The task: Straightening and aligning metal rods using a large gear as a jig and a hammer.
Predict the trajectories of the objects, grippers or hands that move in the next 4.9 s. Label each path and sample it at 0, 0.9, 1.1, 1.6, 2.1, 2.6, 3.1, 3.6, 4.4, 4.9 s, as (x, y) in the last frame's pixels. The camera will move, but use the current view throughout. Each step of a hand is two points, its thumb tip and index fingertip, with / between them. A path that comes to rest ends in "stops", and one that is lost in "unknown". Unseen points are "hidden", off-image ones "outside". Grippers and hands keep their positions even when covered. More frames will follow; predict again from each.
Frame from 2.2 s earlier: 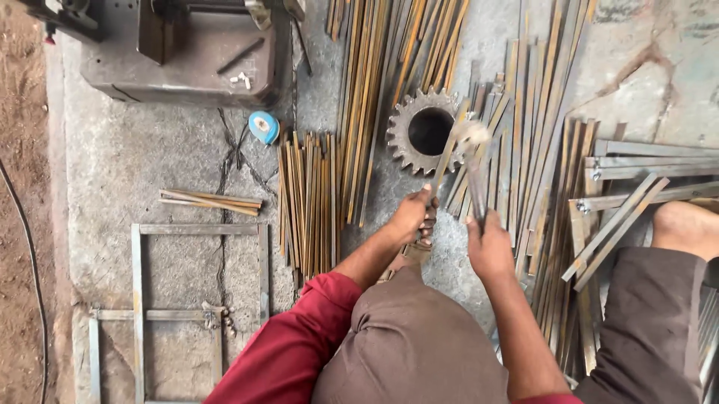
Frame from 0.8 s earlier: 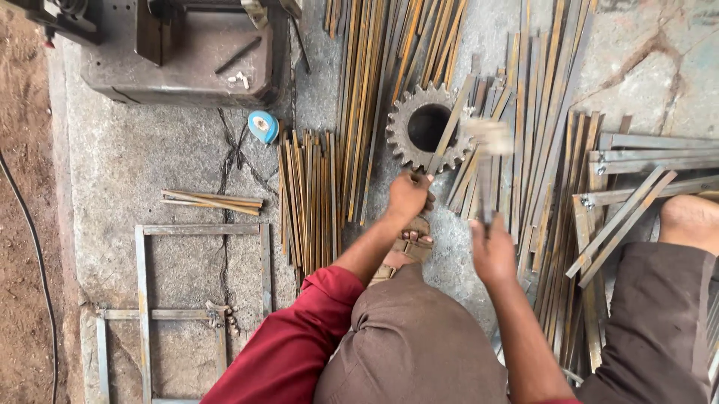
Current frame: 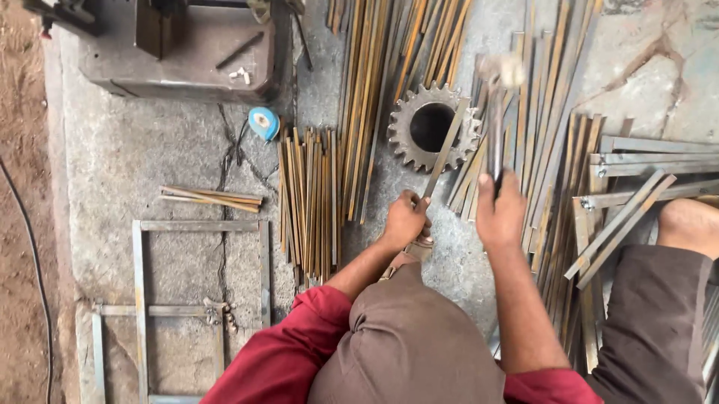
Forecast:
claw hammer: (497, 123) (516, 118) (488, 126) (523, 193) (519, 213) (517, 199) (524, 208) (479, 149) (492, 115) (522, 77)
flat steel strip: (446, 150) (437, 158) (437, 157) (442, 177) (463, 190) (470, 134) (473, 137) (443, 145) (443, 151) (442, 157)
left hand: (428, 200)/(421, 207) (422, 202)/(420, 202) (417, 202)/(423, 212) (431, 207)/(439, 200) (454, 199)/(457, 199) (464, 151)/(479, 153) (473, 164)/(482, 166) (429, 175)/(433, 189) (422, 194)/(429, 213) (420, 199)/(428, 218)
right hand: (483, 179)/(492, 181) (501, 174)/(508, 169) (483, 173)/(491, 183) (515, 228)/(531, 232) (470, 177)/(478, 161) (495, 201)/(513, 193) (514, 241)/(529, 238) (481, 191)/(492, 189) (479, 165)/(491, 170) (510, 149)/(518, 146)

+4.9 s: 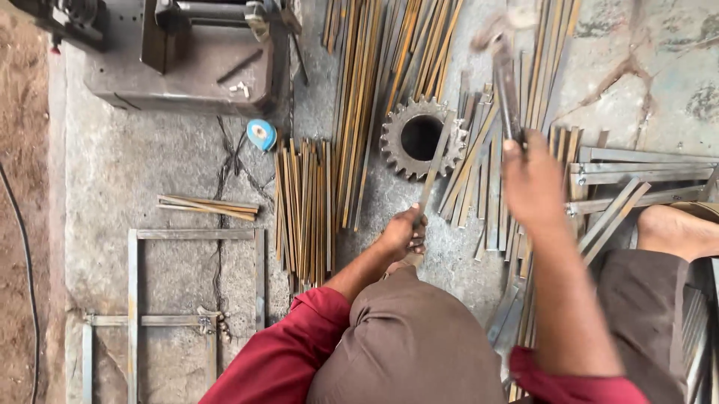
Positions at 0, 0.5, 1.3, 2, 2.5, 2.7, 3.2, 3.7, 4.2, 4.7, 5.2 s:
claw hammer: (507, 84) (519, 232) (545, 283) (511, 263) (535, 261) (532, 249) (533, 262) (556, 201) (483, 185) (466, 186) (497, 218)
flat steel strip: (436, 163) (429, 163) hidden hidden (468, 143) (489, 126) (488, 125) (449, 150) (467, 119) (461, 120) (447, 139)
left hand: (415, 204)/(423, 223) (408, 212)/(410, 212) (400, 262)/(404, 254) (398, 247)/(398, 235) (447, 196)/(442, 185) (479, 157)/(487, 159) (485, 142)/(498, 149) (426, 204)/(424, 206) (436, 178)/(436, 182) (443, 181)/(411, 180) (427, 203)/(421, 201)
right hand: (499, 152)/(507, 150) (511, 256)/(506, 271) (512, 295)/(524, 296) (482, 285)/(499, 277) (497, 296)/(514, 291) (496, 288)/(511, 285) (504, 292)/(511, 295) (510, 269)/(522, 257) (484, 234)/(500, 227) (474, 229)/(485, 229) (483, 265)/(493, 270)

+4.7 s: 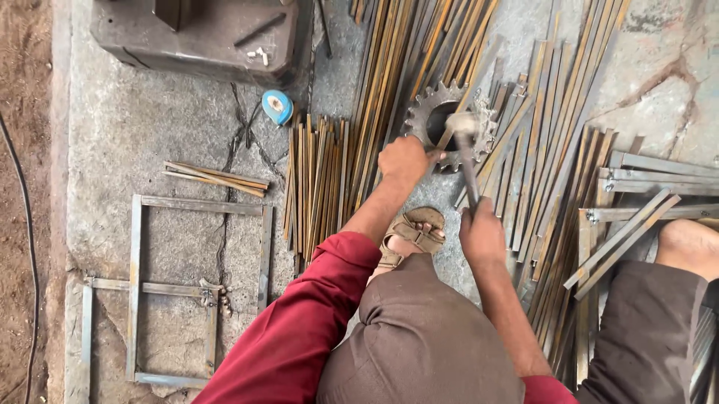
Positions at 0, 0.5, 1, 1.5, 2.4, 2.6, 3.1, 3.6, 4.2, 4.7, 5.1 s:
claw hammer: (467, 163) (495, 197) (505, 217) (509, 199) (535, 87) (501, 132) (545, 228) (547, 193) (547, 193) (542, 204) (505, 152)
flat steel strip: (469, 95) (453, 115) (481, 118) (459, 118) (448, 153) (450, 157) (477, 205) (489, 126) (493, 128) (462, 127) (445, 116)
left hand: (444, 156)/(413, 154) (426, 179)/(421, 177) (477, 130)/(486, 135) (446, 167)/(438, 172) (422, 210)/(402, 209) (423, 212)/(406, 211) (465, 236)/(466, 225) (455, 172)/(456, 180) (474, 120)/(489, 120) (459, 152)/(461, 159) (429, 153)/(430, 172)
right hand: (471, 207)/(481, 207) (476, 242)/(486, 247) (484, 260)/(493, 262) (487, 246)/(495, 251) (509, 154)/(521, 148) (499, 175)/(515, 171) (520, 236)/(548, 204) (485, 139)/(489, 130) (508, 231)/(547, 221) (520, 227)/(525, 230) (479, 193)/(498, 186)

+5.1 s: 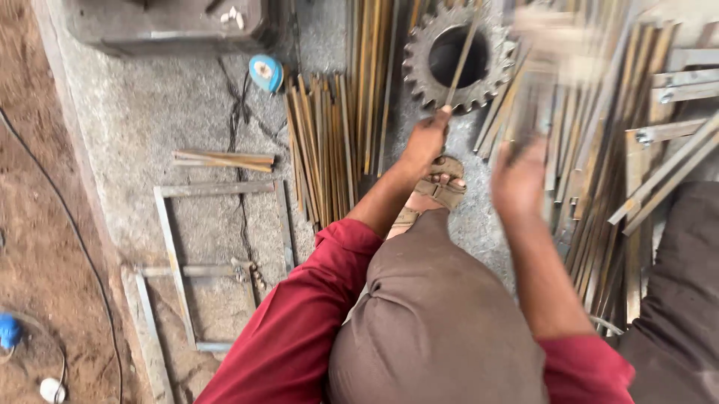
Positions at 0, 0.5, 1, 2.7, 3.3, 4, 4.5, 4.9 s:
claw hammer: (537, 95) (556, 152) (550, 161) (550, 161) (546, 166) (601, 106) (532, 60) outside
flat steel strip: (463, 58) (498, 62) (516, 91) stops
grey flat steel strip: (668, 168) (668, 168) outside (444, 42) (473, 39) (450, 68) (454, 79) (476, 100)
left hand: (447, 107)/(449, 129) (480, 134)/(472, 139) (436, 185)/(431, 177) (423, 108)/(425, 106) (472, 52)/(484, 57) (440, 128)/(447, 138) (445, 144)/(443, 155) (451, 166)/(451, 168)
right hand: (507, 148)/(530, 137) (545, 195)/(566, 187) (633, 211)/(653, 202) unknown

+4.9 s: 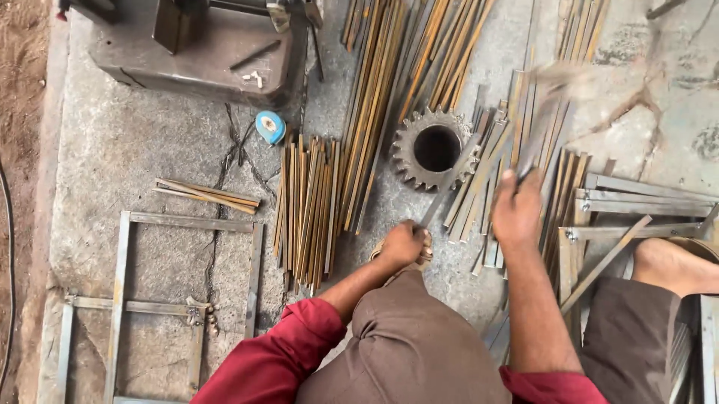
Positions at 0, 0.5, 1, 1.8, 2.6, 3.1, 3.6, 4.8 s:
claw hammer: (539, 123) (485, 176) (509, 221) (509, 221) (509, 221) (509, 221) (509, 221) (468, 167)
grey flat steel strip: (449, 182) (443, 187) (463, 231) (460, 117) (447, 57) (433, 160) (455, 142) (429, 179)
left hand: (422, 233)/(422, 235) (421, 239)/(426, 239) (472, 222)/(469, 226) (456, 175)/(459, 184) (472, 123)/(460, 121) (423, 211)/(419, 216) (454, 159)/(463, 157) (413, 202)/(415, 224)
right hand: (505, 178)/(510, 174) (481, 213)/(489, 211) (493, 231)/(496, 199) (497, 216)/(485, 214) (596, 336)/(592, 324) (568, 307)/(565, 295) (630, 307)/(640, 294) (460, 210)/(469, 210)

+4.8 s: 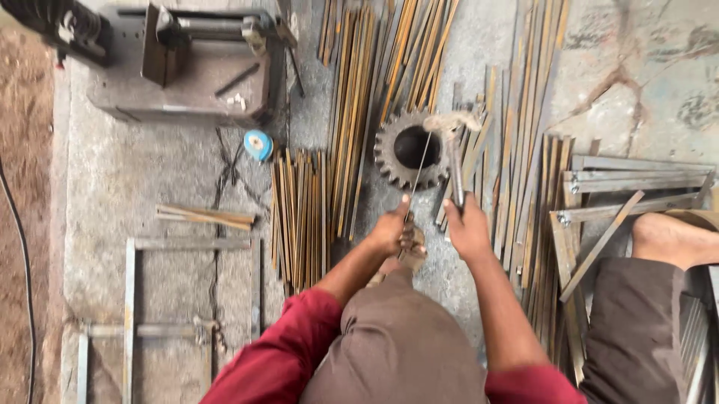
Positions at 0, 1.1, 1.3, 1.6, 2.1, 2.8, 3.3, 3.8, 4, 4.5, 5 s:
claw hammer: (454, 159) (452, 174) (482, 212) (500, 248) (517, 211) (467, 162) (513, 213) (510, 231) (510, 231) (510, 231) (499, 234)
grey flat steel strip: (419, 174) (420, 182) (433, 156) (450, 151) (438, 139) (428, 182) (446, 181) (464, 167) (475, 163) stops
rust-tipped flat steel strip: (601, 246) (601, 246) (601, 246) (601, 246) (601, 246) (601, 246) (601, 246) (621, 233) (625, 221) (429, 161) (415, 166)
left hand: (405, 199)/(409, 221) (409, 219)/(399, 206) (416, 209)/(417, 207) (446, 159)/(452, 178) (427, 188)/(421, 200) (418, 213)/(407, 224) (439, 220)/(436, 213) (448, 224)/(445, 216) (430, 244)/(429, 238) (432, 222)/(422, 202) (407, 191)/(413, 191)
right hand: (450, 203)/(460, 202) (466, 206)/(475, 184) (479, 255)/(487, 235) (489, 291)/(507, 276) (494, 262)/(510, 241) (465, 198)/(483, 176) (500, 250)/(518, 233) (577, 256)/(601, 255) (580, 251)/(602, 249) (452, 220)/(456, 207) (495, 272)/(514, 257)

